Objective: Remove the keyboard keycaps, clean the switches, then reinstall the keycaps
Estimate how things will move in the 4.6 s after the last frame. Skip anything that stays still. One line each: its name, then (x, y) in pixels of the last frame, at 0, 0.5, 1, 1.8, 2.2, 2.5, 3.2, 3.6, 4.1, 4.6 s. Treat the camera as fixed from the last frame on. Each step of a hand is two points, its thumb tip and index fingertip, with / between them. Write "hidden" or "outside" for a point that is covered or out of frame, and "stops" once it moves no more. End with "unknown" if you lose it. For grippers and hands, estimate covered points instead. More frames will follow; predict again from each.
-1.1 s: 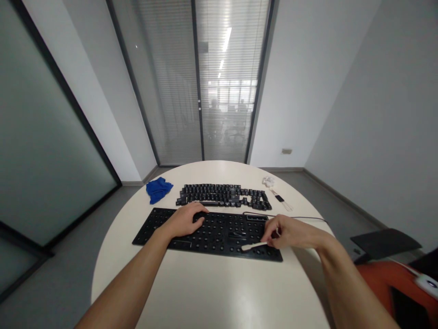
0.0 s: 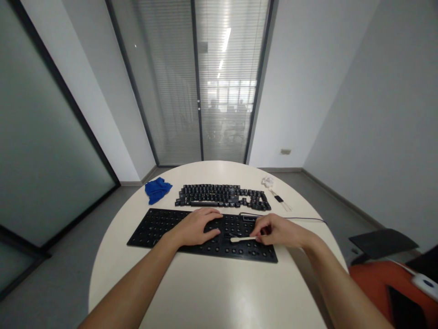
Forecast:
black keyboard base: (203, 234) (189, 235) (188, 235) (189, 234) (188, 235) (183, 234) (179, 232) stops
cream cleaning brush: (248, 239) (243, 234) (248, 233) (250, 254) (251, 233) (248, 227) (241, 244) (240, 249) (246, 230) (249, 226)
left hand: (219, 232)/(225, 218) (218, 228)/(222, 218) (217, 227)/(222, 218) (217, 227)/(221, 217) (214, 228)/(219, 218) (208, 226)/(216, 218) (205, 224)/(215, 216) stops
right hand: (258, 241)/(251, 241) (253, 236)/(244, 236) (260, 236)/(250, 237) (266, 253)/(253, 254) (262, 236)/(254, 236) (259, 230)/(251, 231) (256, 248)/(248, 247) (256, 252)/(246, 252) (257, 235)/(251, 235) (258, 231)/(253, 231)

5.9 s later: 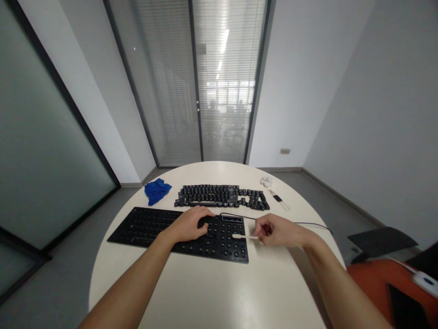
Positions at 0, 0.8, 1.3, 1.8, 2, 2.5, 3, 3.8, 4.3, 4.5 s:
cream cleaning brush: (250, 237) (255, 249) (256, 234) (253, 225) (253, 228) (250, 230) (243, 225) (237, 231) (241, 220) (239, 222)
right hand: (264, 243)/(257, 242) (270, 251)/(260, 251) (266, 239)/(261, 239) (262, 229)/(258, 230) (262, 231)/(258, 231) (260, 235)/(256, 235) (251, 229)/(246, 229) (248, 232)/(241, 234) (246, 222)/(240, 222) (246, 226)/(241, 224)

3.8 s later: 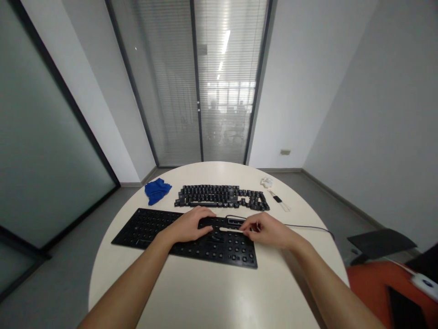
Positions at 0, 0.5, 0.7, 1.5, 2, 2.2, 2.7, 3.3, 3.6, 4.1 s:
black keyboard base: (186, 236) (188, 236) (188, 236) (199, 239) (200, 239) (200, 239) (200, 239) (201, 240) (208, 240) (212, 241)
cream cleaning brush: (237, 231) (241, 220) (238, 223) (237, 231) (239, 223) (239, 227) (244, 222) (245, 233) (239, 228) (240, 227)
right hand: (247, 233)/(240, 235) (246, 223)/(240, 223) (245, 227)/(240, 225) (247, 232)/(241, 232) (247, 226)/(243, 225) (247, 231)/(241, 230) (252, 226)/(248, 227) (255, 235)/(250, 235) (248, 230)/(242, 230) (249, 230)/(243, 229)

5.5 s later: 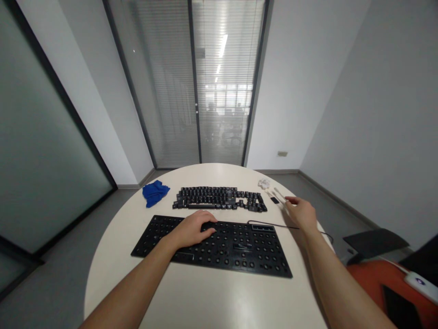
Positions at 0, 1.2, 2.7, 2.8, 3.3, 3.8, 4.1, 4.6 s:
black keyboard base: (211, 244) (217, 239) (206, 236) (206, 235) (205, 236) (205, 235) (203, 235) (201, 235)
black keycap: (264, 207) (264, 207) (265, 208) (264, 208) (265, 210) (265, 210) (261, 224) (266, 233)
left hand: (213, 230)/(217, 223) (220, 226)/(222, 220) (211, 224)/(214, 218) (211, 224)/(214, 217) (211, 224)/(214, 218) (210, 224)/(214, 218) (206, 223)/(211, 217) (206, 223)/(210, 217)
right hand: (288, 203)/(287, 199) (282, 201)/(281, 198) (266, 210)/(263, 206) (265, 211)/(263, 205) (267, 214)/(265, 210) (268, 211)/(266, 204) (268, 227)/(258, 222) (272, 237)/(264, 231)

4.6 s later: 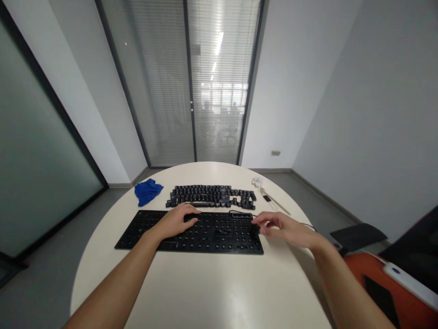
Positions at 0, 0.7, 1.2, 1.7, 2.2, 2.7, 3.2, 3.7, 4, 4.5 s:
black keycap: (255, 228) (257, 240) stops
black keycap: hidden (253, 207) (253, 207) (253, 207) (253, 207) (254, 208) (252, 213) (250, 232) (251, 240) (252, 244)
right hand: (260, 231)/(252, 226) (261, 248)/(254, 238) (259, 252)/(253, 241) (260, 254)/(254, 242) (258, 202)/(256, 200) (255, 210)/(253, 207) (254, 215)/(253, 213) (252, 234)/(249, 231) (254, 244)/(250, 241) (257, 247)/(253, 244)

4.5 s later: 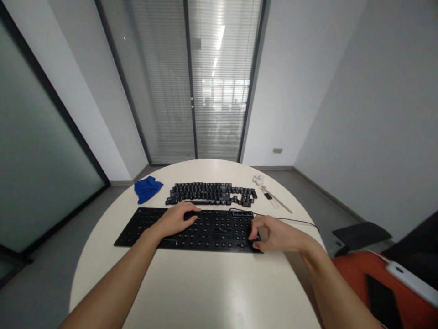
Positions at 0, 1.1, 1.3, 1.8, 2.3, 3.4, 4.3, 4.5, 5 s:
black keycap: (246, 204) (246, 204) (246, 204) (246, 204) (248, 204) (243, 229) (239, 241) (239, 244) (239, 246)
right hand: (258, 246)/(253, 243) (256, 250)/(252, 246) (256, 250)/(252, 246) (252, 205)/(249, 202) (251, 207)/(251, 206) (245, 231)/(240, 228) (243, 244)/(241, 243) (243, 246)/(241, 245) (243, 250)/(243, 249)

